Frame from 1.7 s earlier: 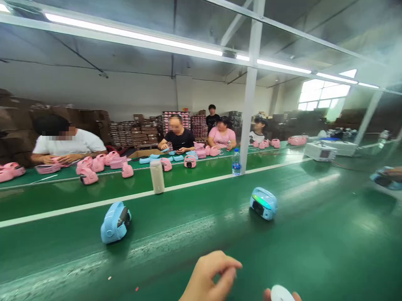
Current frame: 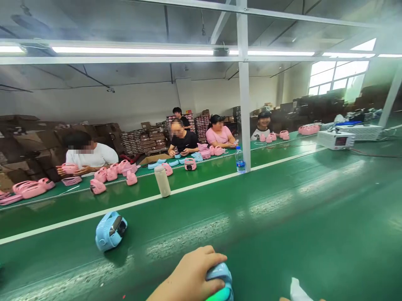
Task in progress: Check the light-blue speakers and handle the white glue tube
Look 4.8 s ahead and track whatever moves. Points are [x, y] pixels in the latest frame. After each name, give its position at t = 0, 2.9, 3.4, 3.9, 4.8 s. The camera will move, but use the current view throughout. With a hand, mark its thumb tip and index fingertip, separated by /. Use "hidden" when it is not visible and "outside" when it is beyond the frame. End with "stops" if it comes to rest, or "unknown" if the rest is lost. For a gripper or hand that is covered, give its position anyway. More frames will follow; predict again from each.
light-blue speaker with rainbow light: [219, 283] outside outside outside outside
left hand: [219, 286]/[227, 264] [182, 280]/[200, 298] [175, 262]/[193, 296] [173, 265]/[190, 289] outside

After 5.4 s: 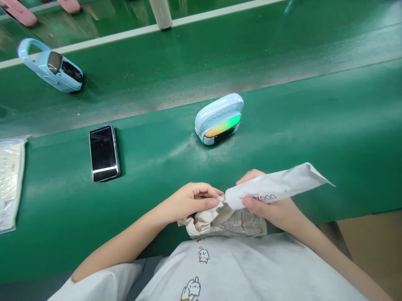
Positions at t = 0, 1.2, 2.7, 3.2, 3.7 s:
light-blue speaker with rainbow light: [219, 120] [219, 120] [213, 122] [205, 119] [202, 114]
white glue tube: [275, 187] [330, 161] hidden hidden [311, 141]
left hand: [221, 203]/[222, 203] [202, 185]/[208, 188] [202, 134]/[203, 107] [194, 115]/[197, 105] [201, 95]/[204, 99]
right hand: [238, 199]/[240, 191] [313, 157]/[294, 162] unknown

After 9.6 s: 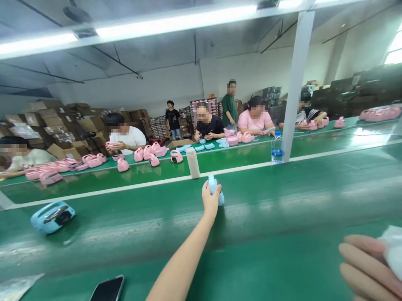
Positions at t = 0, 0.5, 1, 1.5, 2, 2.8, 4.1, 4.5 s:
light-blue speaker with rainbow light: [215, 191] [191, 195] stops
white glue tube: hidden [320, 240] [281, 242] [280, 236] [282, 246] [286, 249] [278, 227] [278, 228]
left hand: [218, 185]/[215, 182] [234, 232]/[225, 212] [251, 261]/[259, 247] [255, 257]/[260, 244] [260, 278]/[260, 254] [265, 284]/[261, 257] [252, 245]/[255, 234] [245, 234]/[239, 214]

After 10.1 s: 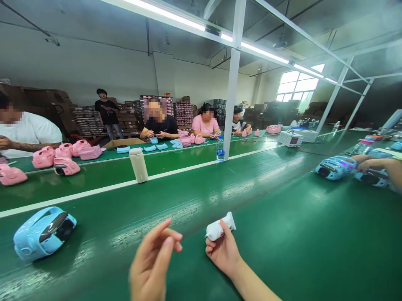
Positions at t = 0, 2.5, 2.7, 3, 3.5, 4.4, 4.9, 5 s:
light-blue speaker with rainbow light: [44, 233] outside outside stops
white glue tube: [220, 227] hidden [227, 236] [223, 232] [220, 231] outside outside outside

